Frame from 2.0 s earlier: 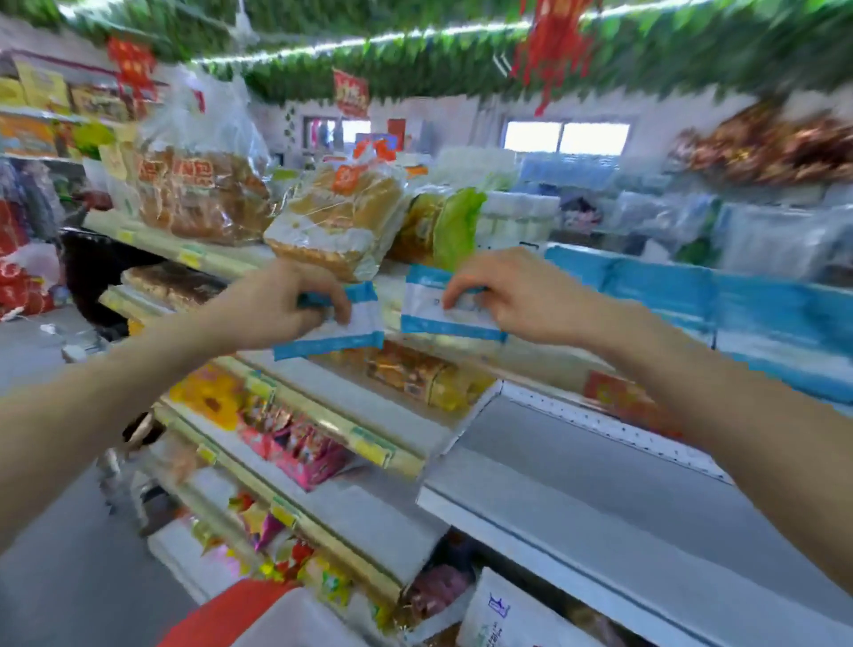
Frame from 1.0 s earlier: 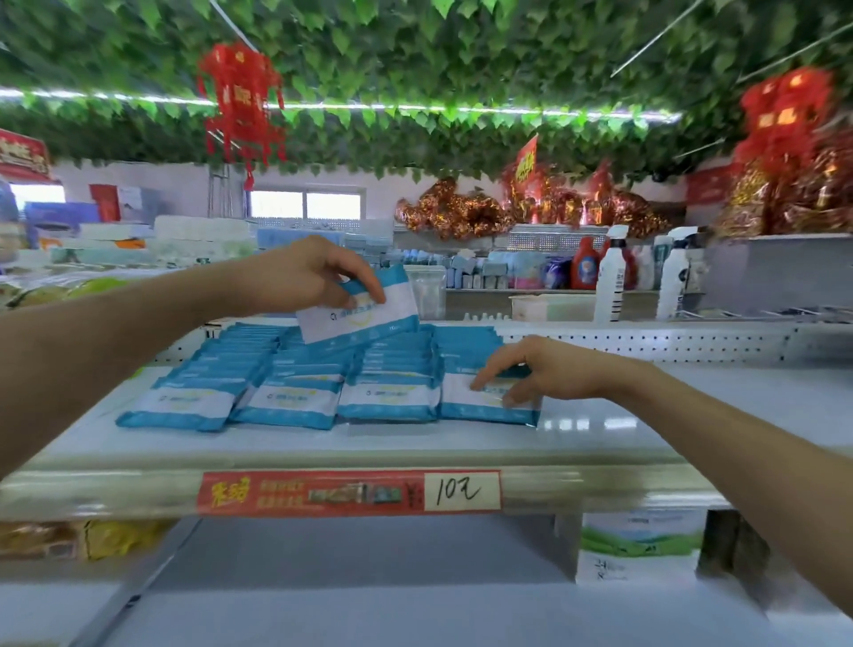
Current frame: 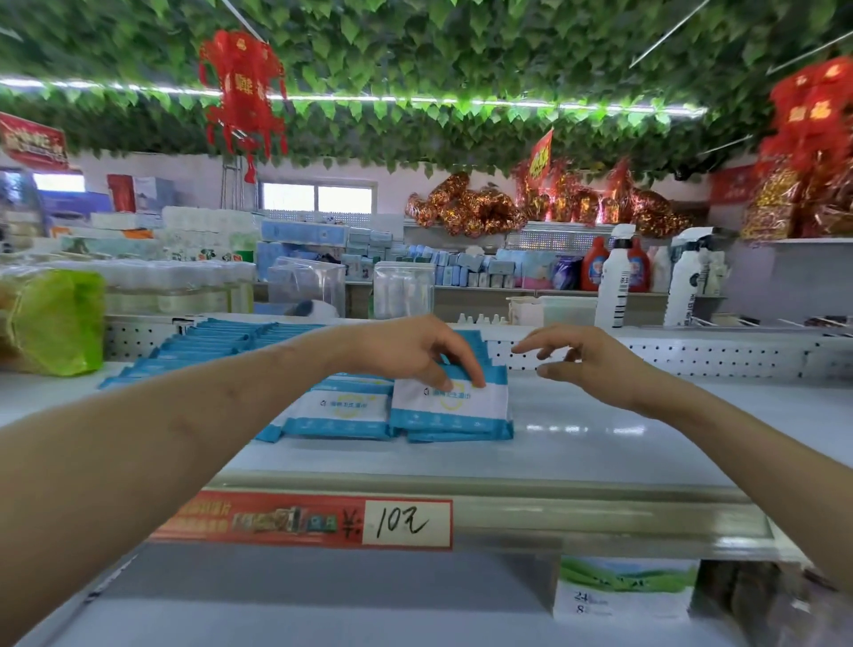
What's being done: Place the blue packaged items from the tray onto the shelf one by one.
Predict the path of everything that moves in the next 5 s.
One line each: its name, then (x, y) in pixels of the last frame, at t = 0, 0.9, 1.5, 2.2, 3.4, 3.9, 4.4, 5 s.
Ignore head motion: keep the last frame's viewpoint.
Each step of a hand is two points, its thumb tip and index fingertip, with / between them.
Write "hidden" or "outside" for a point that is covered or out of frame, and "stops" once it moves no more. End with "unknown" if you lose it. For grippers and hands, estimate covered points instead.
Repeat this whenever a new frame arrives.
blue and white wipes packet: (450, 400) (458, 424) (456, 390) (456, 379) (395, 372) stops
row of blue wipes packets: (460, 358) (460, 358) (452, 355) (457, 350) (423, 345) stops
row of blue wipes packets: (346, 392) (346, 392) (346, 392) (346, 392) (353, 376) (358, 362) (365, 350) (361, 353)
left hand: (451, 381)/(480, 378) (444, 434)/(447, 353) (433, 409)/(443, 352) (446, 408)/(446, 342) (332, 430)/(353, 346) (346, 418)/(360, 355) (351, 397)/(359, 344) (354, 394)/(362, 347)
right hand: (538, 368)/(515, 349) (498, 429)/(488, 360) (469, 422)/(474, 378) (457, 412)/(462, 365) (376, 419)/(387, 330) (372, 414)/(385, 335) (369, 391)/(387, 330) (359, 394)/(376, 333)

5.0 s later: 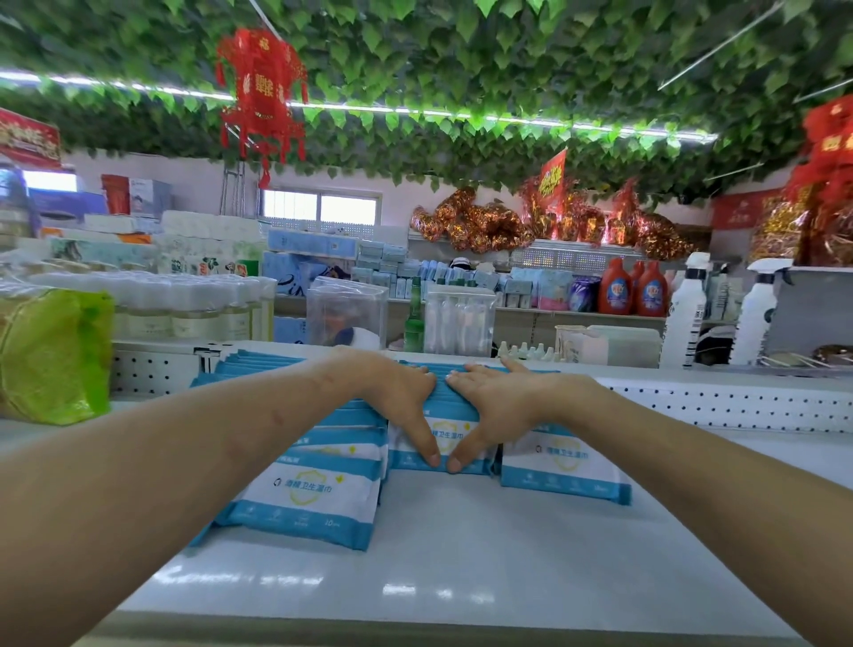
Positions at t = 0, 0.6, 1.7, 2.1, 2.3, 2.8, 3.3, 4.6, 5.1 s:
blue and white wipes packet: (304, 495) (304, 495) (304, 495) (311, 495) (317, 473) (340, 431) (329, 435) (323, 446) (323, 446)
blue and white wipes packet: (150, 495) (150, 495) (150, 495) (150, 495) (150, 495) (150, 495) (150, 495) (213, 432) (209, 427)
row of blue wipes packets: (333, 427) (333, 427) (333, 427) (327, 418) (330, 408) (347, 390) (334, 392) stops
left hand: (438, 461)/(429, 392) (548, 481)/(532, 380) (422, 421)/(411, 333) (280, 501)/(311, 380) (290, 506)/(323, 383) (318, 461)/(334, 380) (299, 450)/(322, 354) (200, 460)/(239, 363) (186, 439)/(213, 334)
right hand: (448, 463)/(449, 377) (580, 488)/(549, 376) (481, 459)/(460, 350) (330, 519)/(346, 403) (335, 508)/(352, 391) (354, 459)/(364, 384) (353, 454)/(360, 360) (230, 460)/(266, 374) (234, 456)/(272, 370)

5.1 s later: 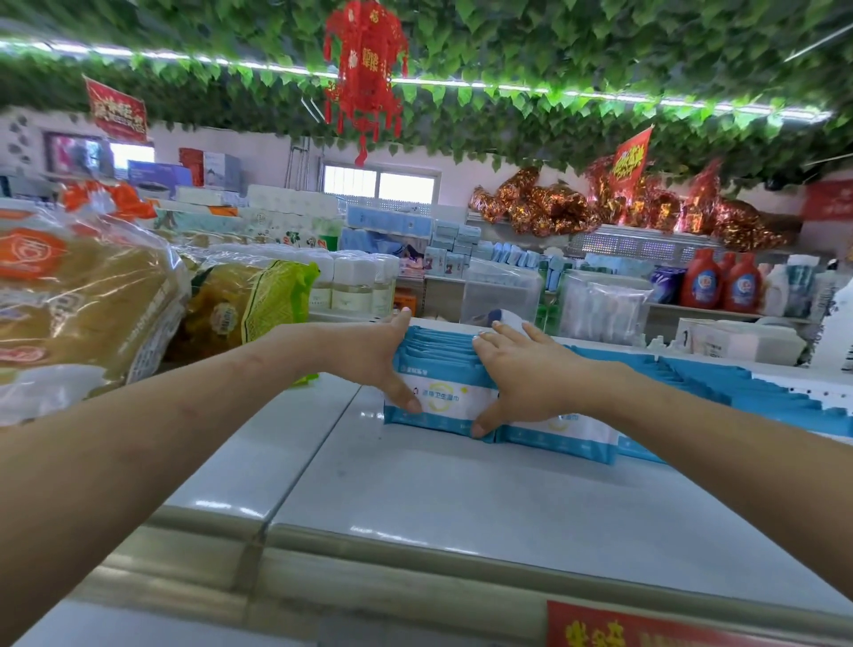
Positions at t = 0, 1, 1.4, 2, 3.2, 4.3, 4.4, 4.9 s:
blue and white wipes packet: (781, 449) (781, 449) (781, 449) (781, 449) (787, 446) (819, 454) stops
row of blue wipes packets: (766, 398) (766, 398) (766, 398) (766, 398) (785, 401) (852, 414) stops
row of blue wipes packets: (440, 360) (446, 356) (451, 357) (460, 361) stops
left hand: (420, 408)/(413, 310) (435, 431)/(458, 392) (442, 378)/(443, 353) (449, 343)/(406, 298) (678, 432)/(653, 333) (652, 375)/(596, 313) (623, 369)/(582, 308) (572, 381)/(530, 311)
right hand: (469, 427)/(476, 348) (465, 423)/(462, 345) (477, 378)/(488, 317) (525, 339)/(538, 290) (836, 481)/(793, 372) (824, 445)/(803, 437) (824, 445)/(800, 440) (817, 437)/(798, 435)

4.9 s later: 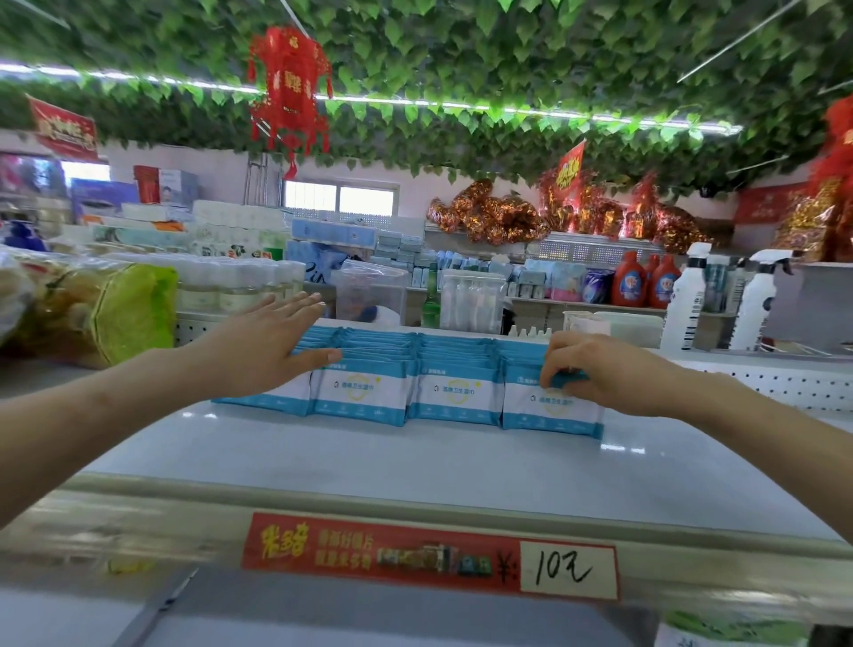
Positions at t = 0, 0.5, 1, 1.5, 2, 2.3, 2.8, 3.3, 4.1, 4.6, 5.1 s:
blue and white wipes packet: (553, 403) (552, 406) (468, 380) (460, 400) (460, 395) (459, 394) (458, 402) stops
row of blue wipes packets: (533, 363) (533, 363) (533, 363) hidden hidden hidden (550, 366) stops
left hand: (338, 351)/(327, 297) (330, 361)/(324, 305) (345, 377)/(335, 315) (434, 427)/(428, 342) (438, 415)/(438, 346) (436, 413)/(433, 347) (532, 426)/(526, 340) (429, 377)/(428, 306) (327, 404)/(341, 332) (308, 386)/(317, 311) (256, 408)/(265, 328)
right hand: (559, 392)/(544, 391) (562, 385)/(542, 389) (480, 361)/(459, 357) (466, 378)/(448, 359) (479, 418)/(474, 349) (485, 410)/(480, 339) (563, 431)/(556, 352) (526, 395)/(528, 321) (367, 408)/(387, 342) (369, 395)/(349, 361) (366, 391)/(340, 391)

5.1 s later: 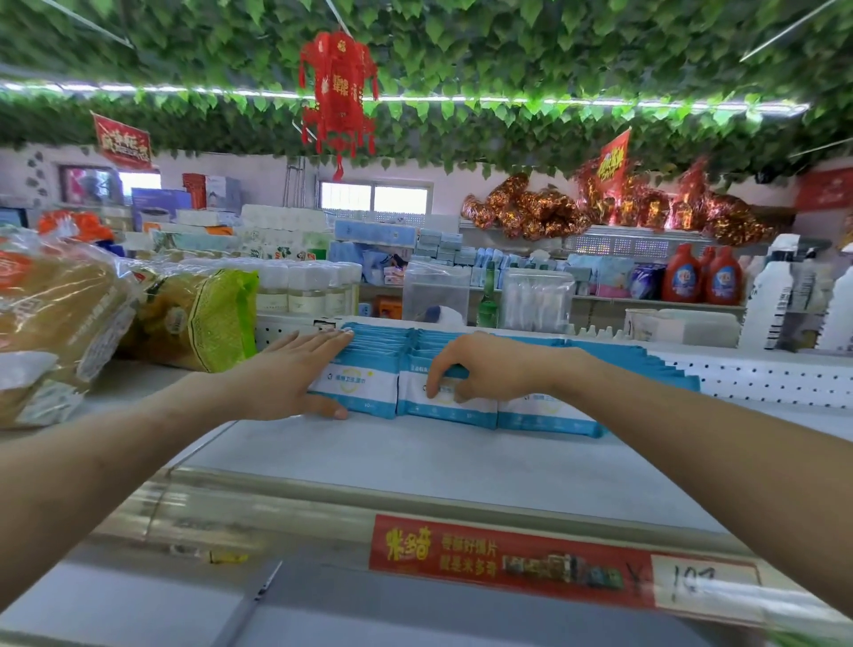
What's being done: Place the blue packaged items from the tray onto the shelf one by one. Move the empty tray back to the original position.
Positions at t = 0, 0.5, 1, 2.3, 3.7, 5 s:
blue and white wipes packet: (448, 396) (602, 375) (671, 415) hidden (660, 413) (660, 413)
blue and white wipes packet: (353, 386) (353, 386) (353, 386) (355, 385) (449, 393) (449, 393)
left hand: (349, 409)/(350, 331) (372, 378)/(371, 299) (407, 382)/(410, 307) (311, 410)/(290, 354) (415, 413)/(405, 360) (441, 368)/(425, 310)
right hand: (456, 394)/(430, 393) (606, 373)/(576, 360) (675, 417)/(635, 403) (355, 393)/(328, 379) (499, 362)/(478, 345) (668, 417)/(642, 337)

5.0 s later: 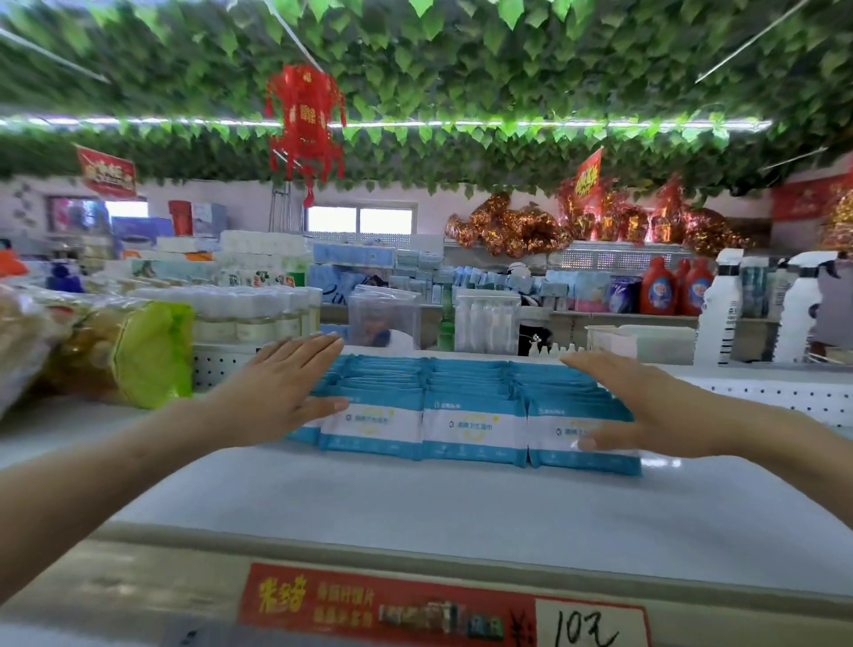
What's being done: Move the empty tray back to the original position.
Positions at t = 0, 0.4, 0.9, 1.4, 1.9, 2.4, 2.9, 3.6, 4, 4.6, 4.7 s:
left hand: (346, 400)/(343, 338) (172, 442)/(184, 378) unknown
right hand: (577, 444)/(558, 360) (296, 443)/(293, 377) outside outside outside unknown

